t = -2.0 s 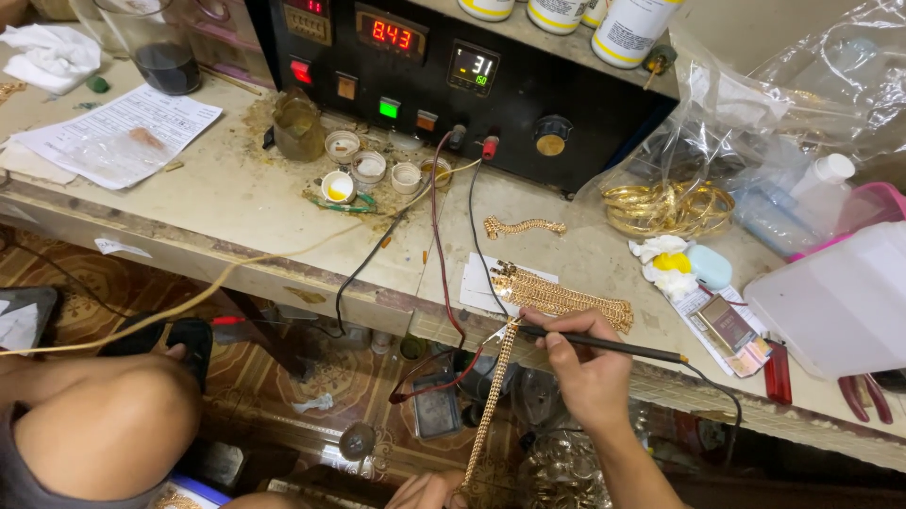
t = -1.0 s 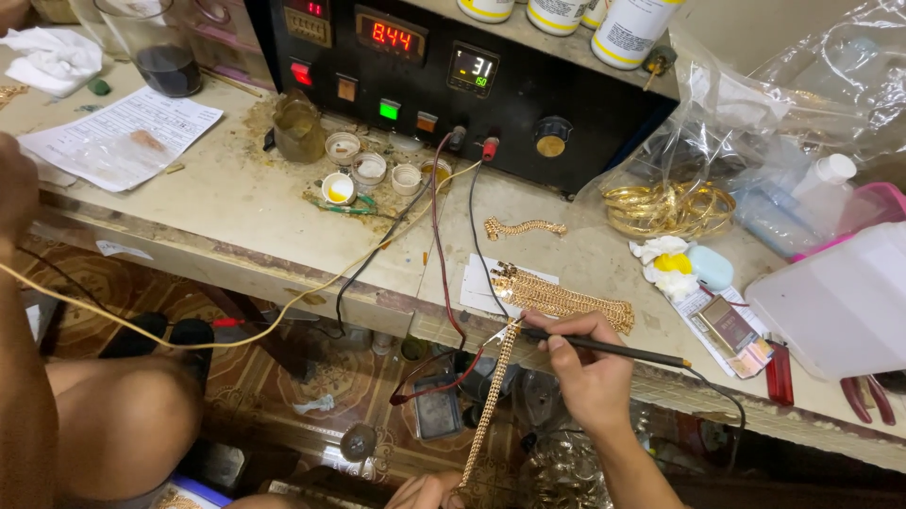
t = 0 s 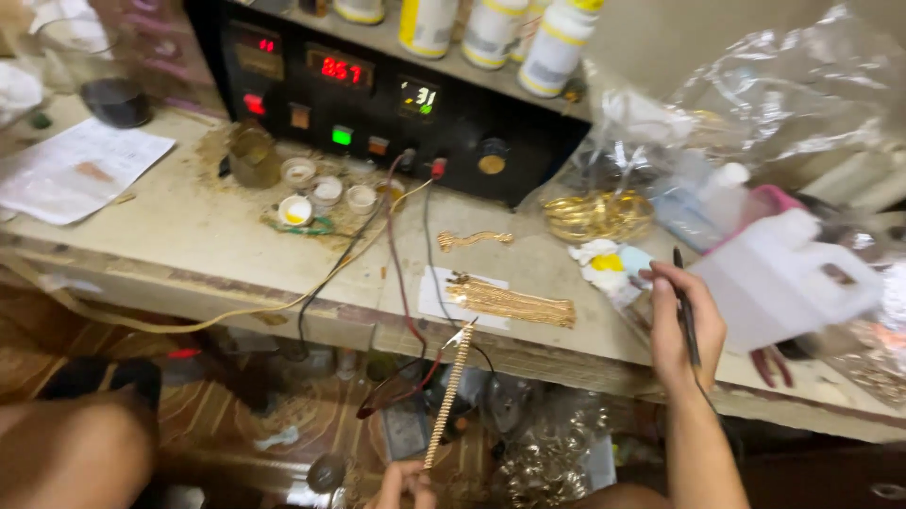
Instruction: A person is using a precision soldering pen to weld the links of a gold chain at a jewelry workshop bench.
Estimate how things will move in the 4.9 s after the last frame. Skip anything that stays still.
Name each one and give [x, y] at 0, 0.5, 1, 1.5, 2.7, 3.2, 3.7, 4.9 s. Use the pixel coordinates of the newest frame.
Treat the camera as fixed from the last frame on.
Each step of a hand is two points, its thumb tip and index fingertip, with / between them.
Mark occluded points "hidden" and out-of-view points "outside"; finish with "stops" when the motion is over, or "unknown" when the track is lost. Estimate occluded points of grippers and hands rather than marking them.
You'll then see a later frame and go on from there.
black soldering pen: [685, 311] [628, 261] [538, 370] [485, 376] [625, 339] [484, 343] [560, 323] [643, 350]
gold link chain: [449, 396] [456, 391] [460, 395] [449, 420] [428, 398] [393, 368] [444, 316] hidden
gold link chain: [474, 238] [474, 238] [474, 238] [474, 238] [474, 238] [474, 238] [474, 238] [499, 246]
small white tissue wad: [604, 280] [596, 269] [496, 339] [454, 352] hidden [621, 254] stops
left hand: [418, 481]/[428, 475] [428, 468]/[435, 471] [437, 469]/[442, 475] [433, 487]/[437, 488] [405, 481]/[406, 481] [328, 427]/[332, 425] [380, 340]/[383, 315] [497, 250]/[493, 242]
right hand: [659, 286]/[650, 270] [601, 282]/[605, 268] [499, 356]/[502, 336] [462, 368]/[455, 357] [602, 307]/[606, 292] [476, 337]/[451, 330] [522, 319]/[514, 299] [626, 330]/[617, 318]

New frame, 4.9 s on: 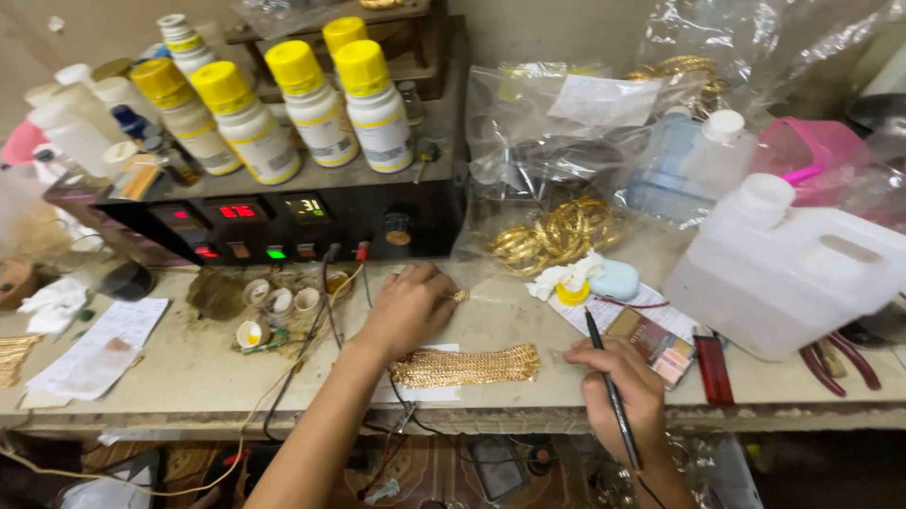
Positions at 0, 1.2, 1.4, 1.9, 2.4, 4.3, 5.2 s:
black soldering pen: [612, 389] [452, 483] [433, 430] [434, 427] [501, 333] [521, 488] outside
gold link chain: [459, 296] [400, 490] [380, 458] [387, 459] [470, 448] [444, 468] [424, 489]
left hand: [451, 303]/[450, 293] [414, 502]/[419, 478] [391, 471]/[399, 452] [393, 482]/[404, 463] outside/[474, 501] outside outside
right hand: [590, 367]/[572, 357] [424, 493]/[405, 475] [397, 432]/[379, 419] [401, 434]/[381, 421] [474, 319]/[452, 296] [475, 491]/[472, 472] outside

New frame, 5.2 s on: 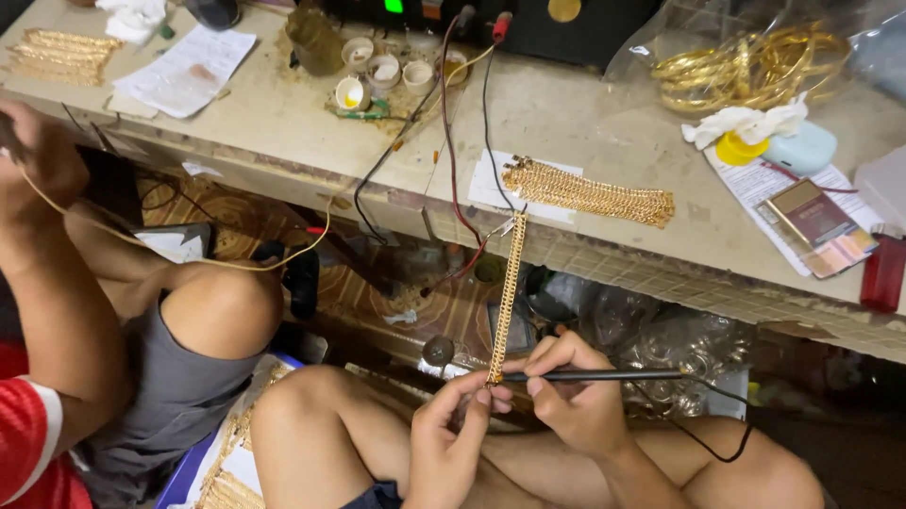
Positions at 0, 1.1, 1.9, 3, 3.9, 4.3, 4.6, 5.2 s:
black soldering pen: [592, 375] [596, 377] [599, 377] [595, 376] [610, 362] stops
right hand: [531, 376]/[535, 375] [530, 379]/[536, 378] [533, 379]/[535, 375] [532, 378]/[536, 376] [549, 356]/[547, 353] [536, 372]/[542, 371] [540, 369]/[545, 369] [542, 367]/[545, 366]

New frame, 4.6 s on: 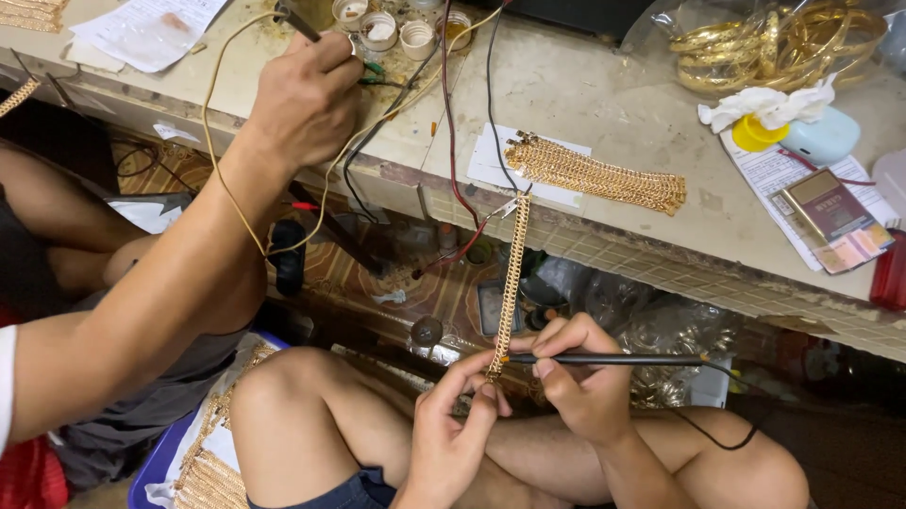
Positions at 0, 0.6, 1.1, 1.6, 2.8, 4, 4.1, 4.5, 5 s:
left hand: [490, 388]/[501, 353] [489, 392]/[504, 354] [488, 389]/[504, 351] [489, 387]/[507, 352] [491, 393]/[505, 353] [488, 377]/[507, 335] stops

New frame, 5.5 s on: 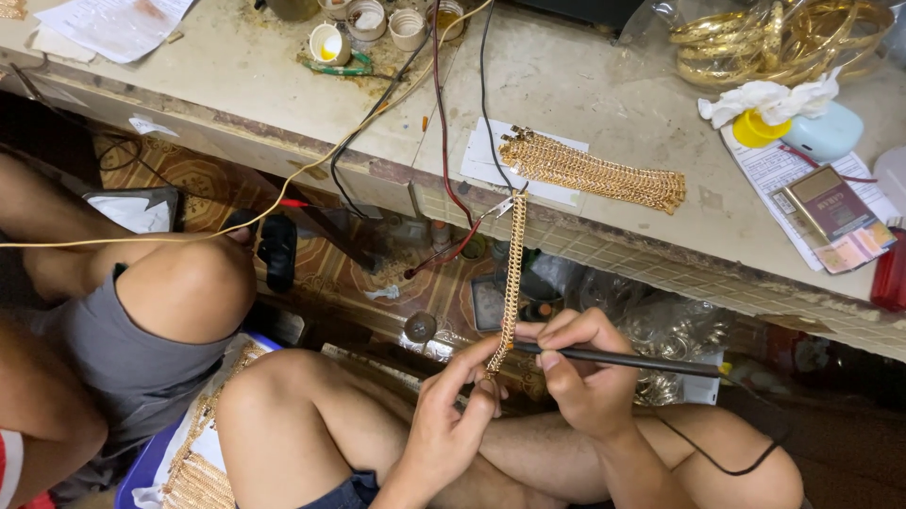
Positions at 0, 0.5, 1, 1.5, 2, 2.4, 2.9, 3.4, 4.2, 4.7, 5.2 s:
black soldering pen: [616, 359] [615, 359] [618, 340] [614, 345] [615, 345] [615, 345] [613, 345] [614, 344] [613, 322] stops
left hand: [485, 384]/[502, 337] [486, 384]/[501, 336] [493, 385]/[502, 327] [489, 383]/[505, 325] [492, 383]/[506, 324] [494, 382]/[506, 324] [493, 381]/[507, 325] [495, 382]/[507, 324] [488, 381]/[506, 309] stops
right hand: [544, 351]/[546, 346] [544, 352]/[547, 349] [551, 330]/[554, 331] [544, 335]/[548, 336] [546, 335]/[550, 336] [546, 333]/[549, 335] [544, 333]/[549, 333] [547, 335]/[551, 335] [544, 315]/[548, 317] stops

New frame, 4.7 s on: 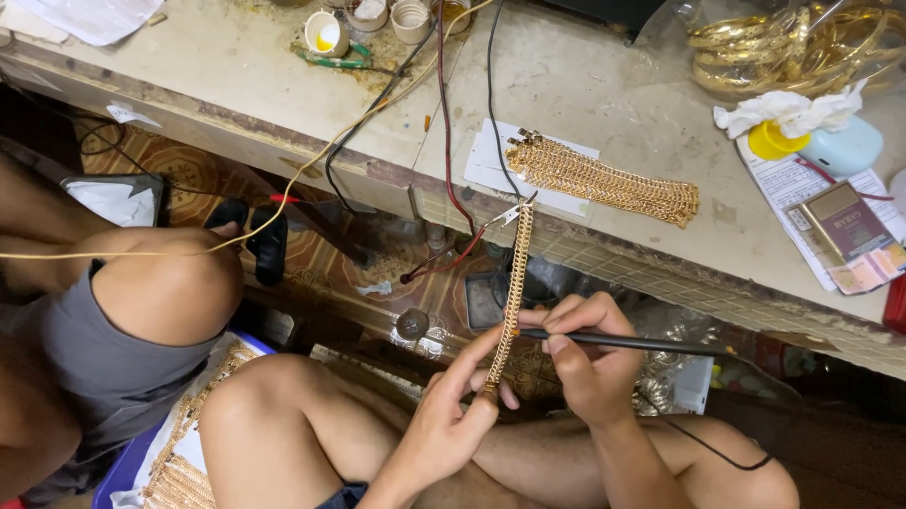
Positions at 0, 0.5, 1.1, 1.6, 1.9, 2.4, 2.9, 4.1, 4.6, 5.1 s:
black soldering pen: [620, 341] [620, 340] [622, 339] [621, 341] [626, 331] [625, 324] stops
left hand: [487, 396]/[507, 325] [488, 396]/[508, 325] [490, 398]/[510, 324] [489, 398]/[509, 324] [492, 393]/[507, 320] [486, 397]/[509, 306] stops
right hand: [551, 330]/[553, 332] [554, 328]/[553, 331] [554, 328]/[555, 330] [553, 330]/[555, 331] [562, 319]/[564, 322] [555, 314]/[555, 317] [556, 314]/[553, 318] [556, 315]/[556, 317] [560, 309]/[563, 309] [557, 306]/[560, 308]

